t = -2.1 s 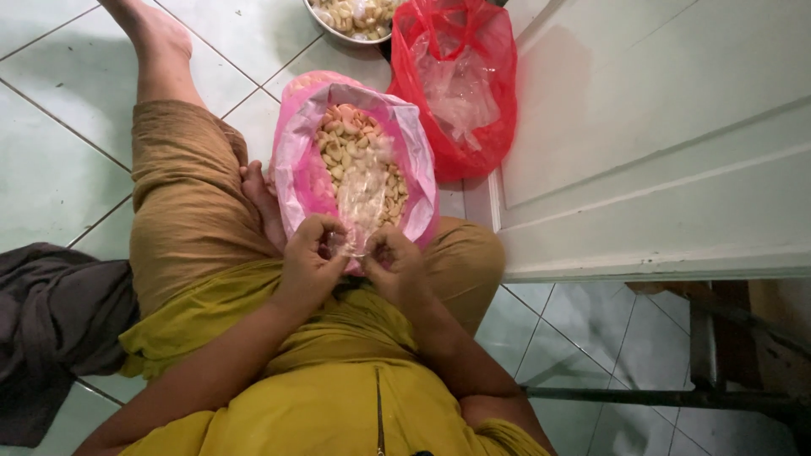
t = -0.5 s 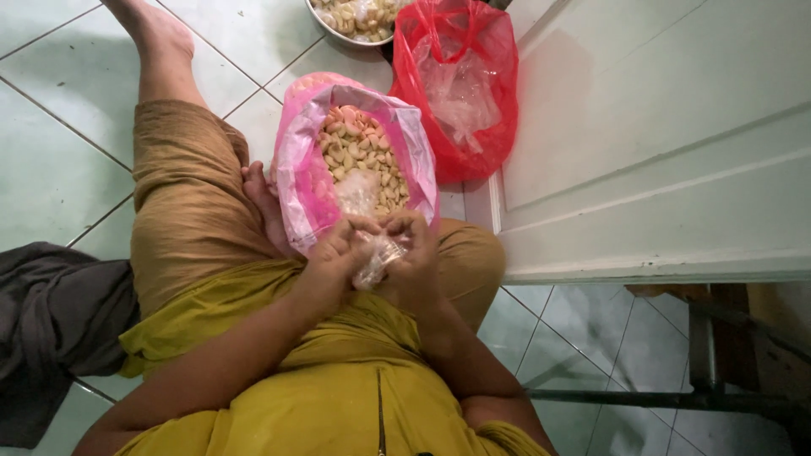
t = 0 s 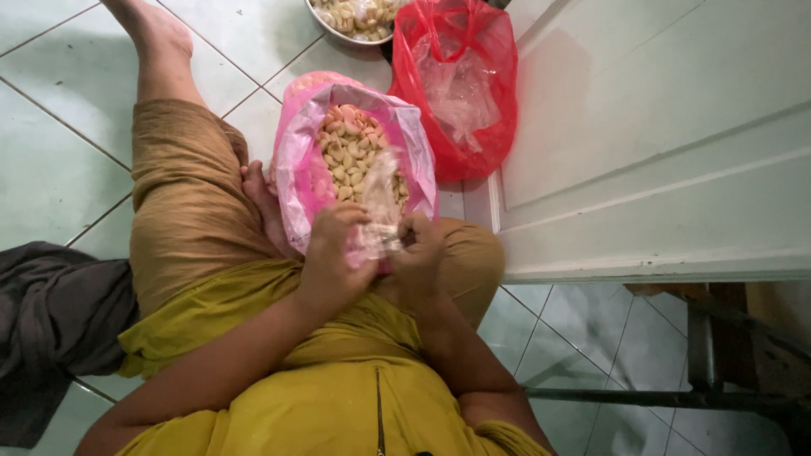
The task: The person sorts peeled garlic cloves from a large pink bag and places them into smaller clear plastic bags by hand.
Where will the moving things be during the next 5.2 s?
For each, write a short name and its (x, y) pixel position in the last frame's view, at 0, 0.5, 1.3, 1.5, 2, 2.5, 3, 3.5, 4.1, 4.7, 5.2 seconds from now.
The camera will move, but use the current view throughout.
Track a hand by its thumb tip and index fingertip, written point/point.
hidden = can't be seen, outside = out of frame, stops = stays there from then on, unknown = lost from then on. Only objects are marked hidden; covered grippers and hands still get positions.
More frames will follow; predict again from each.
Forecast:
small clear plastic bag: (379, 209) (376, 197) (364, 190) (367, 184) (362, 193) (370, 208) (344, 165) (351, 171) (364, 176) (356, 174) (346, 172)
handful of peeled garlic cloves: hidden hidden hidden hidden hidden hidden hidden (382, 193) (389, 148) (359, 210) (352, 211)
left hand: (376, 250)/(369, 222) (341, 229)/(346, 226) (348, 231)/(346, 204) (338, 217)/(334, 213) (339, 229)/(346, 201) (390, 268)/(371, 156) (368, 191)/(332, 131) (364, 200)/(345, 147) (381, 201)/(365, 163) (376, 199)/(353, 166) (367, 196)/(333, 147)
right hand: (386, 232)/(398, 237) (375, 237)/(391, 231) (379, 228)/(374, 221) (355, 239)/(378, 227) (386, 221)/(394, 222) (392, 188)/(397, 207) (346, 225)/(366, 195) (372, 210)/(369, 193) (374, 165)/(366, 139) (400, 158)/(386, 155) (358, 257)/(368, 216)

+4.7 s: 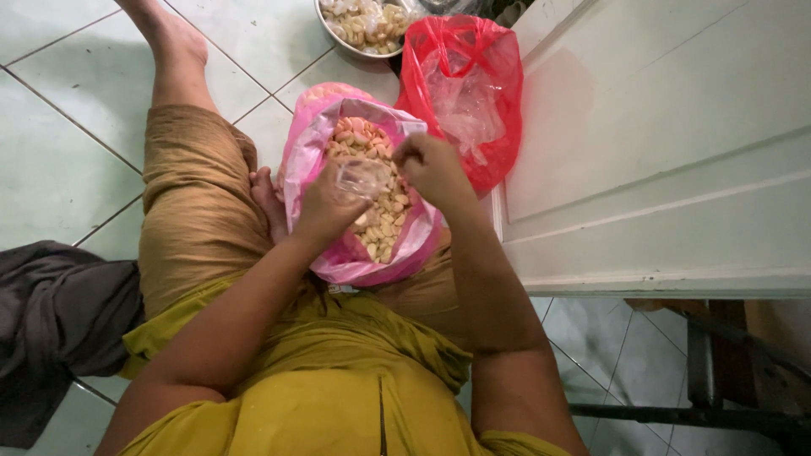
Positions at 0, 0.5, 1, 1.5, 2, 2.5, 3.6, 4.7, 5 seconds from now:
small clear plastic bag: (361, 181) (351, 179) (351, 182) (364, 197) (375, 195) (377, 190) (365, 254) (374, 267) (338, 240)
handful of peeled garlic cloves: (364, 217) (356, 218) (358, 221) hidden hidden hidden (359, 259) hidden hidden
handful of peeled garlic cloves: hidden hidden (386, 213) (413, 169) (393, 160) hidden hidden hidden hidden
left hand: (380, 207)/(358, 174) (371, 204)/(339, 154) (365, 202)/(332, 138) (357, 208)/(362, 203) (370, 206)/(372, 201) (365, 202)/(367, 198) (379, 274)/(378, 255) (355, 275)/(363, 265) (328, 195)/(326, 193)
right hand: (405, 167)/(391, 164) (360, 264)/(371, 223) (385, 229)/(379, 222) (404, 168)/(409, 156) (375, 179)/(376, 166) (405, 173)/(394, 156) (457, 192)/(461, 188) (385, 283)/(390, 272) (342, 284)/(332, 295)

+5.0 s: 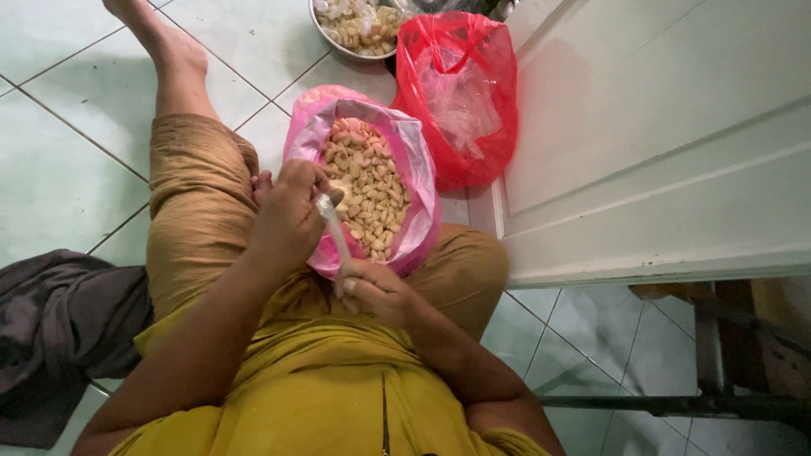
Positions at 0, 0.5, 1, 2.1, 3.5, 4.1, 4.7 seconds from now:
small clear plastic bag: (337, 238) (360, 238) (369, 225) (351, 221) hidden hidden hidden
small clear plastic bag: hidden hidden hidden hidden (458, 101) (485, 76) (395, 138)
handful of peeled garlic cloves: hidden (361, 239) (374, 208) hidden hidden hidden hidden
left hand: (325, 194)/(324, 193) (350, 220)/(347, 212) (354, 231)/(354, 214) (342, 234)/(341, 223) (203, 240)/(212, 236) (244, 202)/(236, 193) (377, 211)/(353, 154)
right hand: (343, 282)/(334, 293) (386, 236)/(382, 248) (349, 244)/(358, 234) (349, 245)/(346, 245) (464, 106)/(471, 94) (528, 126)/(538, 73) (477, 172)/(442, 118)

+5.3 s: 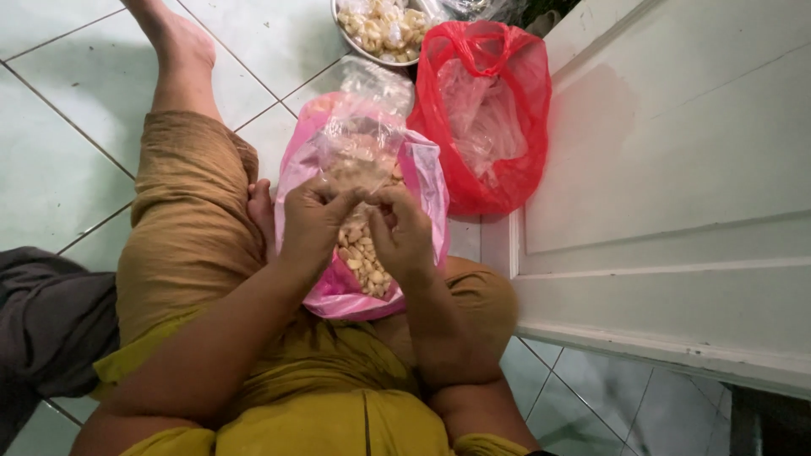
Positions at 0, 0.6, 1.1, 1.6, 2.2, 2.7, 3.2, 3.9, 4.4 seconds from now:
small clear plastic bag: (364, 137) (361, 165) (364, 201) (387, 240) (354, 219) (367, 195) (360, 225) (377, 227) (328, 200)
left hand: (367, 189)/(345, 208) (362, 217)/(362, 205) (347, 228)/(353, 235) (377, 253)/(375, 233) (338, 212)/(340, 224) (360, 217)/(346, 208) (339, 228)/(350, 203) (375, 250)/(367, 204) (355, 222)/(315, 173)
right hand: (371, 212)/(371, 202) (394, 197)/(392, 218) (404, 225)/(406, 224) (409, 236)/(394, 231) (362, 264)/(377, 215) (367, 235)/(384, 248) (367, 250)/(382, 247) (424, 213)/(404, 215) (341, 254)/(360, 223)

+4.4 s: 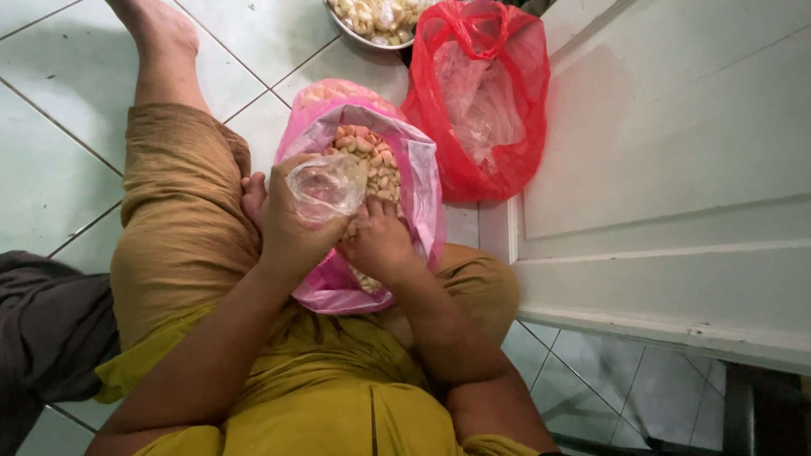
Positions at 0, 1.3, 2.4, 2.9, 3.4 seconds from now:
small clear plastic bag: (326, 189) (374, 206) (379, 212) (375, 213) (362, 225)
left hand: (354, 210)/(311, 161) (389, 226)/(370, 191) (364, 208)/(353, 210) (367, 182)/(355, 204) (360, 221)/(345, 195)
right hand: (339, 243)/(357, 211) (392, 187)/(386, 176) (400, 199)/(407, 197) (405, 205)/(368, 185) (379, 246)/(375, 245)

